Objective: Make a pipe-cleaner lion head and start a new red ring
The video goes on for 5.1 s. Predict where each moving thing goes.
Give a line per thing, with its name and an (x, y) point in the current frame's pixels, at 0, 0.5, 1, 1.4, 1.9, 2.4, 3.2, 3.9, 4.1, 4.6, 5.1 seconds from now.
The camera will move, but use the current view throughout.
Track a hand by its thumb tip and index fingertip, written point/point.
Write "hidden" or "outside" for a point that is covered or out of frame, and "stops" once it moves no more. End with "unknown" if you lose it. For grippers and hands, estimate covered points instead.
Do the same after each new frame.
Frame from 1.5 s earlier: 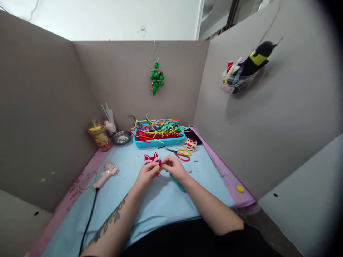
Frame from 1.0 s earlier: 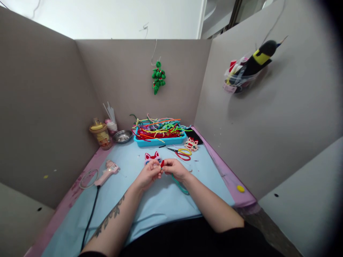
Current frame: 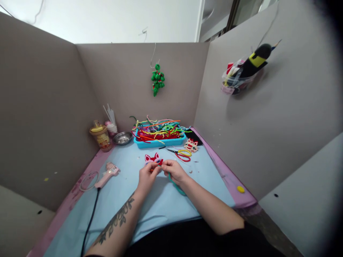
right hand: (160, 167)/(163, 168) (161, 166)/(163, 164) (161, 168)/(159, 165) (160, 168)/(161, 168) (161, 164)/(162, 165) (161, 166)/(160, 162) (162, 166)/(162, 162) (162, 166)/(163, 162) (162, 166)/(162, 162) (162, 165)/(165, 167) (162, 167)/(161, 163)

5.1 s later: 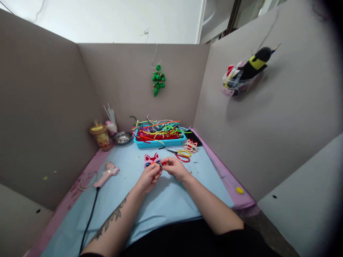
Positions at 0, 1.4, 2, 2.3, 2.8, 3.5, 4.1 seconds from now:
left hand: (162, 166)/(158, 171) (160, 164)/(161, 168) (158, 162)/(159, 169) (159, 162)/(161, 170) (160, 166)/(160, 164) (160, 164)/(160, 167) (156, 161)/(157, 170)

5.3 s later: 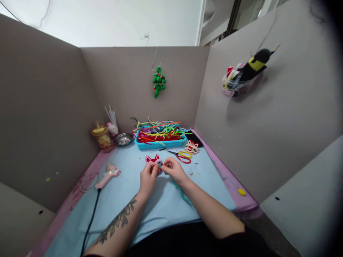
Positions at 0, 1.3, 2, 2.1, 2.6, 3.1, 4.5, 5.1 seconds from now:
teal pipe cleaner with a red-centred coil: (160, 166) (160, 167) (160, 169) (162, 165) (162, 165) (164, 166) (165, 158) (161, 158)
left hand: (158, 166)/(158, 167) (160, 165)/(161, 168) (159, 163)/(162, 171) (159, 164)/(161, 167) (163, 169)/(162, 167) (163, 169)/(163, 170) (164, 168)/(167, 170) (164, 169)/(161, 165)

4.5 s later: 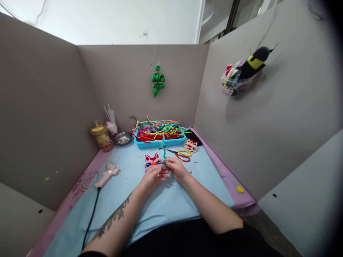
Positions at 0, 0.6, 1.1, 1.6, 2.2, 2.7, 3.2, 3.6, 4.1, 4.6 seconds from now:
teal pipe cleaner with a red-centred coil: (165, 157) (160, 157) (156, 162) (160, 157) (158, 158) (155, 160) (150, 166) stops
left hand: (163, 166)/(166, 169) (164, 167)/(160, 164) (162, 166)/(160, 164) (165, 169)/(161, 165) (161, 166)/(156, 161) (160, 167)/(157, 165) (160, 167)/(159, 164) (160, 167)/(160, 166) stops
right hand: (165, 162)/(163, 164) (164, 161)/(163, 162) (162, 164)/(161, 164) (164, 161)/(164, 164) (163, 165)/(163, 166) (163, 167)/(161, 167) (161, 170)/(162, 168) (161, 171)/(162, 171) (160, 170)/(161, 169) (161, 171)/(162, 172)

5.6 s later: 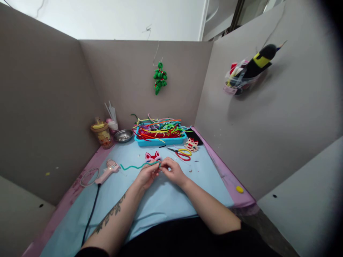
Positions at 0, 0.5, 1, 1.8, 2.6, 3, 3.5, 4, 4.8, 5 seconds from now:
teal pipe cleaner with a red-centred coil: (148, 164) (148, 164) (149, 165) (155, 155) (157, 157) (156, 156) (161, 157) (162, 157) (163, 156) (157, 153)
right hand: (161, 168)/(161, 169) (162, 167)/(162, 171) (164, 165)/(163, 166) (162, 167)/(160, 167) (161, 167)/(159, 168) (162, 166)/(160, 167) (163, 161)/(164, 163) (164, 160)/(165, 162) (164, 160)/(165, 162) (166, 159)/(164, 157)

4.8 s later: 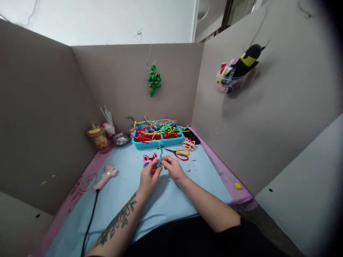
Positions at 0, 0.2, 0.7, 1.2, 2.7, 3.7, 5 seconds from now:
teal pipe cleaner with a red-centred coil: (161, 158) (154, 155) (147, 149) (142, 131) (149, 127) (149, 125) (159, 129)
scissors with red and yellow handles: (178, 153) (178, 153) (177, 153) (178, 148) (155, 132) (167, 149) (166, 141)
left hand: (161, 168)/(159, 163) (156, 164)/(154, 161) (148, 155)/(145, 156) (141, 133)/(142, 133) (150, 126)/(149, 131) (148, 121)/(150, 129) (157, 128)/(157, 134)
right hand: (161, 162)/(162, 163) (164, 160)/(162, 159) (182, 157)/(180, 154) (183, 152)/(184, 150) (154, 128)/(154, 140) (169, 148)/(169, 148) (161, 127)/(162, 130)

